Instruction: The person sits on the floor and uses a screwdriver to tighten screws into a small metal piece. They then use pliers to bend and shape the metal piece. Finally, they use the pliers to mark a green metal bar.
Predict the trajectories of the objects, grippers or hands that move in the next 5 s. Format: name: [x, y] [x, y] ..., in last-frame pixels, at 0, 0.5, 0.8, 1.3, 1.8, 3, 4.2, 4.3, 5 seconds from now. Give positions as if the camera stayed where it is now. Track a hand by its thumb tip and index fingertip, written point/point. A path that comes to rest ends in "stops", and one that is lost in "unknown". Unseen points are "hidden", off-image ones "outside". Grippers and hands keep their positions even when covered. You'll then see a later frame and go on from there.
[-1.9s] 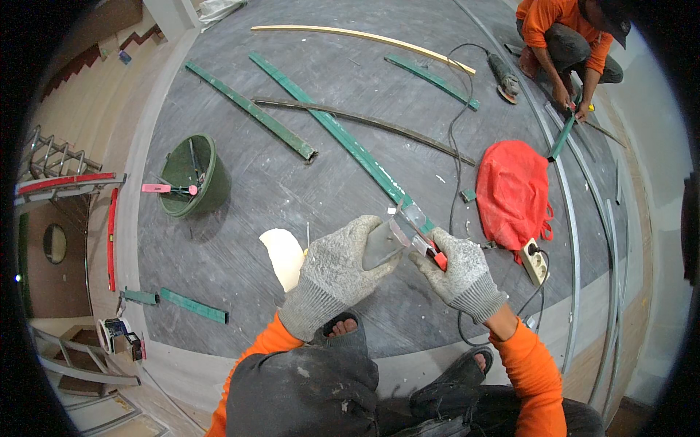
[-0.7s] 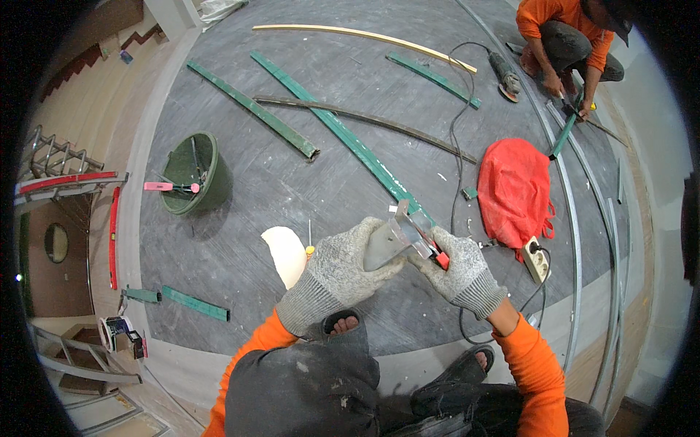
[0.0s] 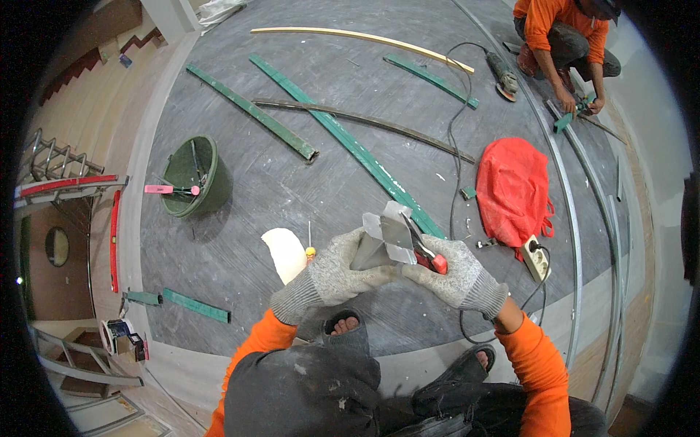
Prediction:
short silver metal tube: [377, 245] [358, 262] [360, 261] [366, 260] [371, 255] [372, 247] [380, 258] stops
left hand: [396, 275]/[383, 242] [379, 270]/[387, 252] [375, 271]/[388, 249] [382, 278]/[388, 258] [375, 275]/[386, 249] [386, 255]/[372, 225] [394, 279]/[379, 240] stops
right hand: [406, 275]/[413, 257] [408, 266]/[418, 248] [404, 271]/[403, 261] [404, 273]/[414, 249] [412, 273]/[409, 255] [405, 265]/[408, 244] [406, 271]/[420, 257] [404, 273]/[420, 258] [414, 267]/[416, 251]

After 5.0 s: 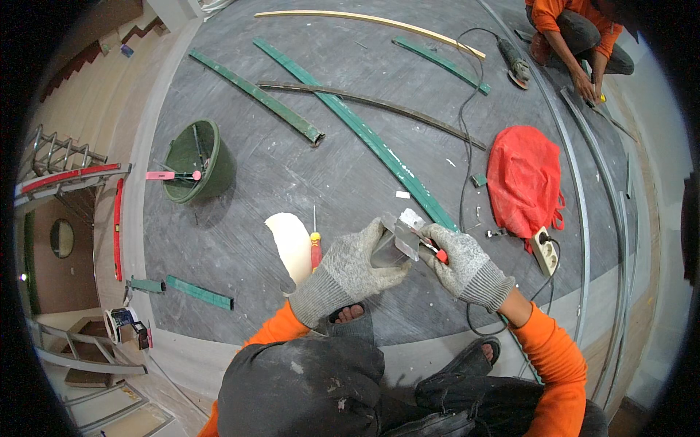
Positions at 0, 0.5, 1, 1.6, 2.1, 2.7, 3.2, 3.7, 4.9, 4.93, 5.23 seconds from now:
short silver metal tube: [389, 249] [390, 251] [389, 255] [366, 272] [371, 269] [357, 287] [377, 259] [374, 260] [377, 240] [377, 241] [358, 231]
red-handled snips: [430, 246] [431, 247] [428, 253] [429, 252] [425, 255] [424, 253] [428, 252] [425, 253] [414, 260] [414, 261] [411, 245]
left hand: [403, 271]/[391, 228] [405, 272]/[393, 231] [400, 278]/[391, 238] [394, 285]/[394, 259] [396, 293]/[386, 252] [374, 277]/[390, 252] [393, 265]/[390, 240] [391, 265]/[388, 242] [394, 241]/[398, 228] [393, 241]/[397, 228] [375, 223]/[382, 221]
right hand: [423, 256]/[426, 239] [416, 257]/[433, 251] [417, 264]/[424, 249] [422, 264]/[421, 244] [414, 269]/[413, 236] [412, 267]/[413, 244] [416, 260]/[417, 240] [410, 262]/[418, 252] [406, 267]/[411, 238] [406, 267]/[411, 237] [420, 264]/[420, 228]

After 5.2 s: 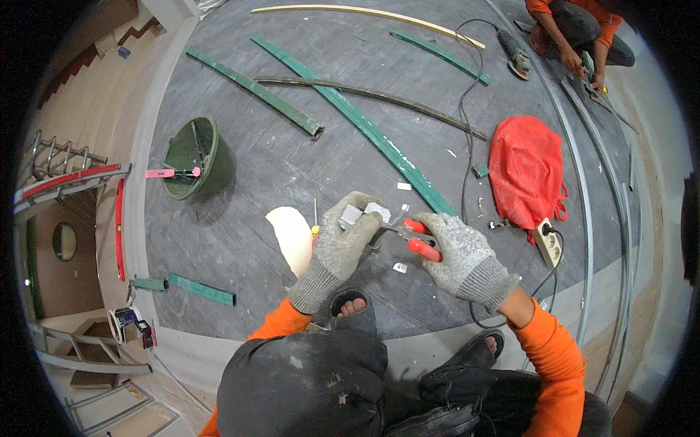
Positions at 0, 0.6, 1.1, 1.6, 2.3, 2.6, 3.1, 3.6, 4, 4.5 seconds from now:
short silver metal tube: [360, 223] [376, 230] [382, 236] [379, 236] [366, 248] [366, 251] [361, 225] [368, 236] [369, 242] [358, 278]
red-handled snips: [413, 237] [418, 237] [416, 238] [416, 241] [415, 248] [415, 250] [416, 237] [420, 245] [421, 248] [420, 253]
left hand: [376, 215]/[384, 213] [403, 255]/[382, 210] [397, 250]/[375, 223] [396, 251]/[379, 224] [387, 265]/[383, 251] [392, 268]/[387, 256] [387, 240]/[373, 216] [380, 249]/[364, 215] [372, 251]/[364, 219] [398, 260]/[392, 242]
right hand: [423, 256]/[422, 220] [414, 250]/[417, 234] [420, 256]/[416, 229] [404, 257]/[416, 244] [406, 261]/[412, 246] [405, 261]/[415, 253] [407, 252]/[416, 242] [413, 258]/[416, 241] [410, 260]/[420, 249] [410, 265]/[413, 252]

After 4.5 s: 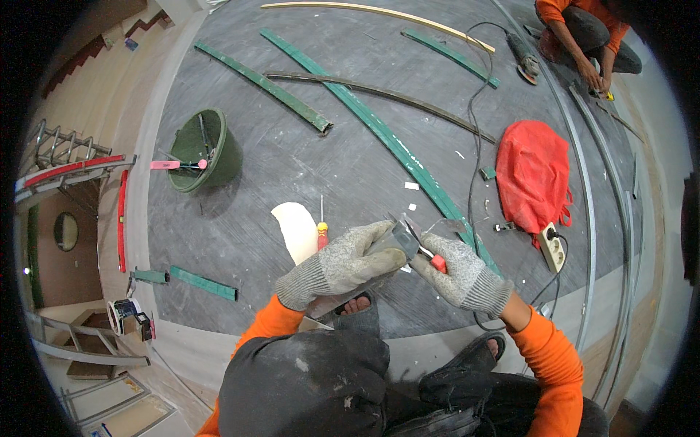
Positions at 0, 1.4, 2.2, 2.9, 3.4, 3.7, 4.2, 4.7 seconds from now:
short silver metal tube: [364, 275] [362, 280] [362, 283] [367, 301] [360, 267] [344, 223] [307, 222] [279, 225]
red-handled snips: [428, 252] [424, 250] [420, 251] [413, 253] [423, 234] [425, 228] [414, 245] [378, 245]
left hand: [407, 258]/[398, 240] [400, 254]/[403, 255] [393, 253]/[402, 266] [386, 279]/[397, 278] [359, 216]/[393, 236] [315, 163]/[349, 171] [267, 160]/[295, 166] [226, 205]/[247, 198]
right hand: [417, 264]/[420, 250] [410, 263]/[421, 253] [409, 267]/[416, 244] [400, 263]/[413, 255] [414, 248]/[415, 226] [417, 243]/[418, 229] [407, 257]/[415, 245] [384, 247]/[383, 239]

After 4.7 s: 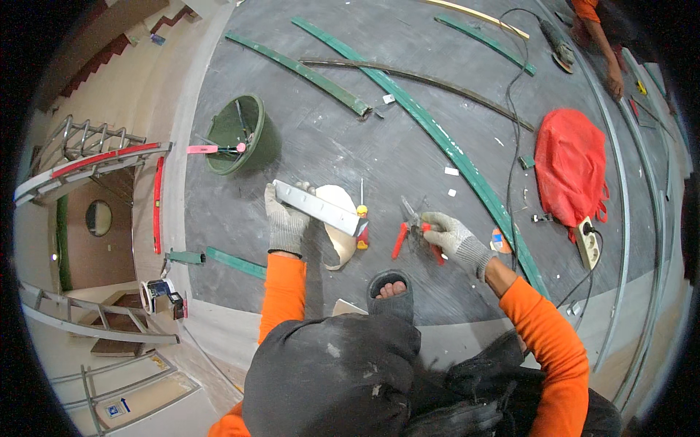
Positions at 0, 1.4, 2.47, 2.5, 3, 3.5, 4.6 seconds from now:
short silver metal tube: [317, 208] [398, 185] [388, 184] [387, 185] [384, 188] [378, 182] [502, 361]
medium green metal bar: [488, 42] [488, 42] [477, 39] [476, 38] [545, 101] [558, 236] [535, 406]
left hand: [264, 188]/[286, 181] [405, 144]/[406, 155] [395, 162]/[392, 162] [394, 162]/[391, 162] [387, 160]/[387, 160] [383, 146]/[382, 151] [541, 352]/[534, 342]
right hand: [423, 231]/[422, 224] [453, 189]/[458, 191] [509, 64]/[514, 58] [506, 63]/[511, 57] [588, 187]/[598, 163] [542, 313]/[558, 299] [504, 418]/[494, 403]

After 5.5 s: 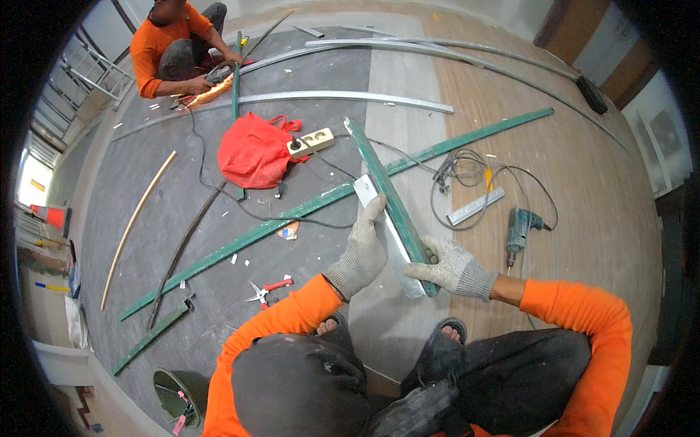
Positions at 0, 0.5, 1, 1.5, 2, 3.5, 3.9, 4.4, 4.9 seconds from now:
short silver metal tube: [387, 238] [387, 236] [386, 235] [413, 224] [413, 248] [397, 241] [350, 255] [345, 262] [338, 272]
medium green metal bar: [393, 205] [393, 199] [401, 195] [447, 195] [453, 216] [442, 214] [428, 227] [428, 221] [423, 216]
left hand: [376, 196]/[388, 199] [386, 201]/[400, 210] [400, 209]/[398, 206] [427, 248]/[393, 213] [424, 273]/[406, 238] [406, 255]/[394, 225] [373, 253]/[360, 237] [405, 226]/[403, 214] [414, 236]/[408, 218]
right hand: [405, 270]/[416, 252] [398, 262]/[404, 251] [402, 282]/[406, 257] [419, 235]/[423, 214] [429, 257]/[434, 232] [442, 222]/[437, 228] [459, 204]/[451, 209] [431, 225]/[430, 221] [424, 234]/[427, 219]

